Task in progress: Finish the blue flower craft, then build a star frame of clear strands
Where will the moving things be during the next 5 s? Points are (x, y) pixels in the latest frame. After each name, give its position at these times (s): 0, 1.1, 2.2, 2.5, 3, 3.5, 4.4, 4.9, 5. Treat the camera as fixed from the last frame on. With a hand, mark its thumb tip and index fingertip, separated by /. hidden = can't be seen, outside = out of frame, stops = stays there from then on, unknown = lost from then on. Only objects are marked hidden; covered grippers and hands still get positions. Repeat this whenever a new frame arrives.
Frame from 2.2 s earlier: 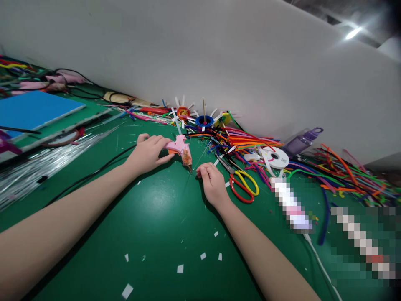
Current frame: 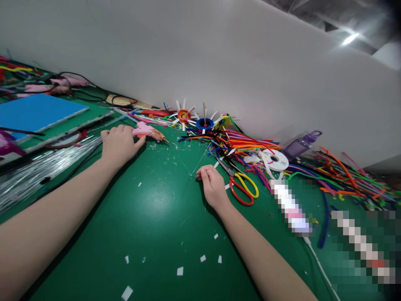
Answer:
left hand: (146, 138)/(133, 133) (146, 139)/(131, 136) (148, 139)/(132, 133) (144, 130)/(134, 122) (179, 147)/(184, 150) (176, 140)/(196, 150) (183, 153)/(197, 147) (189, 159)/(199, 150) (190, 160)/(200, 149)

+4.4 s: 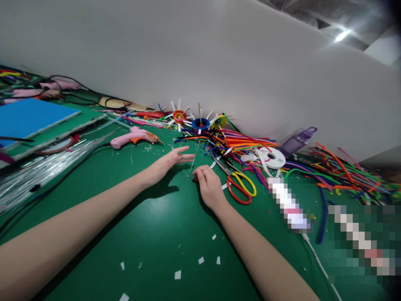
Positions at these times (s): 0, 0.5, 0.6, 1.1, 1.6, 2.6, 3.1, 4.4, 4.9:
left hand: (177, 154)/(192, 148) (183, 161)/(194, 150) (184, 161)/(195, 150) (185, 162)/(194, 150) (184, 163)/(192, 150) (185, 163)/(193, 149) (186, 164)/(193, 157) (186, 164)/(191, 163) (187, 164)/(191, 163)
right hand: (199, 171)/(193, 176) (199, 171)/(193, 176) (199, 171)/(193, 176) (200, 171)/(193, 176) (199, 171)/(193, 176) (199, 170)/(200, 163) (201, 170)/(195, 168) (201, 171)/(202, 164) (214, 166)/(219, 155)

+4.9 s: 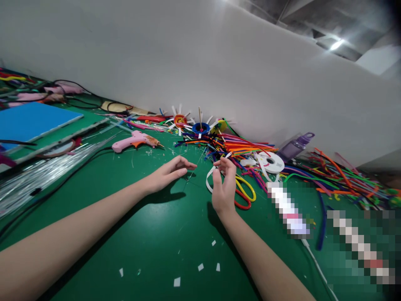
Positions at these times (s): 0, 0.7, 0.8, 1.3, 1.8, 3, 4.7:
red and yellow scissors: (235, 183) (235, 183) (233, 182) (233, 181) (236, 181) (260, 151) (272, 148)
right hand: (214, 171)/(219, 160) (239, 184)/(239, 180) (243, 186)/(243, 184) (243, 199)/(245, 191) (247, 193)/(246, 190) (262, 166)/(265, 159) (262, 148)/(258, 148)

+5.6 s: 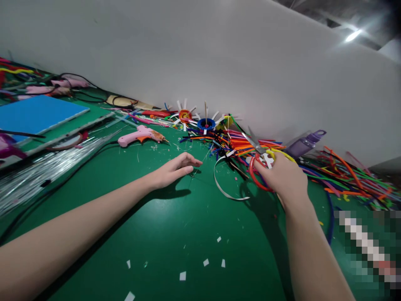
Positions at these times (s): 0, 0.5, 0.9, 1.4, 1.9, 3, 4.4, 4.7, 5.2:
red and yellow scissors: (263, 156) (284, 137) (268, 144) (248, 164) (238, 177) stops
right hand: (255, 158)/(268, 157) (267, 150)/(283, 144) (253, 156)/(272, 145) (245, 169)/(256, 171) (236, 183)/(245, 184) (223, 156)/(218, 155) (205, 155)/(204, 153) (207, 153)/(206, 153) (231, 165)/(232, 158)

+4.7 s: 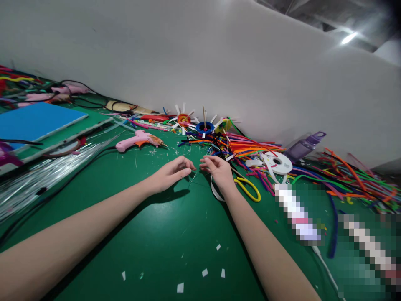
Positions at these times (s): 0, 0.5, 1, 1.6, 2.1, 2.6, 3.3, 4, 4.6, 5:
red and yellow scissors: (237, 184) (237, 184) (237, 184) (237, 184) (237, 184) (234, 185) (238, 180) (263, 156) (264, 140) (214, 139)
right hand: (206, 158)/(204, 157) (229, 170)/(231, 162) (211, 173)/(211, 174) (212, 173)/(210, 176) (218, 169)/(217, 167) (236, 197)/(250, 192) (244, 194)/(249, 189) (263, 164)/(276, 161) (258, 150)/(270, 135) (221, 144)/(218, 134)

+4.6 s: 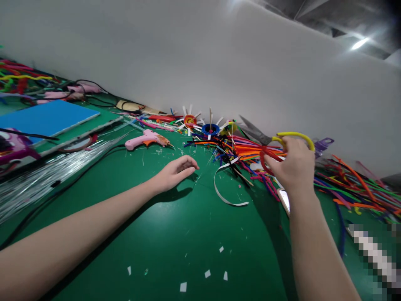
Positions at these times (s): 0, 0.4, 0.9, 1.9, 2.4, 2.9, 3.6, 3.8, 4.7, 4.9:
red and yellow scissors: (272, 144) (220, 141) (202, 142) (208, 142) (227, 144) (232, 174) (239, 179) stops
left hand: (196, 169)/(197, 168) (196, 168)/(198, 169) (195, 167)/(198, 168) (195, 168)/(198, 169) (196, 168)/(198, 170) (196, 169)/(197, 170) (196, 169)/(198, 171) (197, 169)/(197, 171) (196, 167)/(197, 167) (193, 163)/(195, 160)
right hand: (265, 154)/(277, 139) (227, 146)/(225, 137) (213, 144)/(207, 137) (215, 143)/(213, 139) (227, 151)/(232, 145) (237, 179)/(240, 172) (238, 177)/(234, 167) (232, 177)/(229, 168) (235, 169)/(232, 166) (228, 165)/(227, 163)

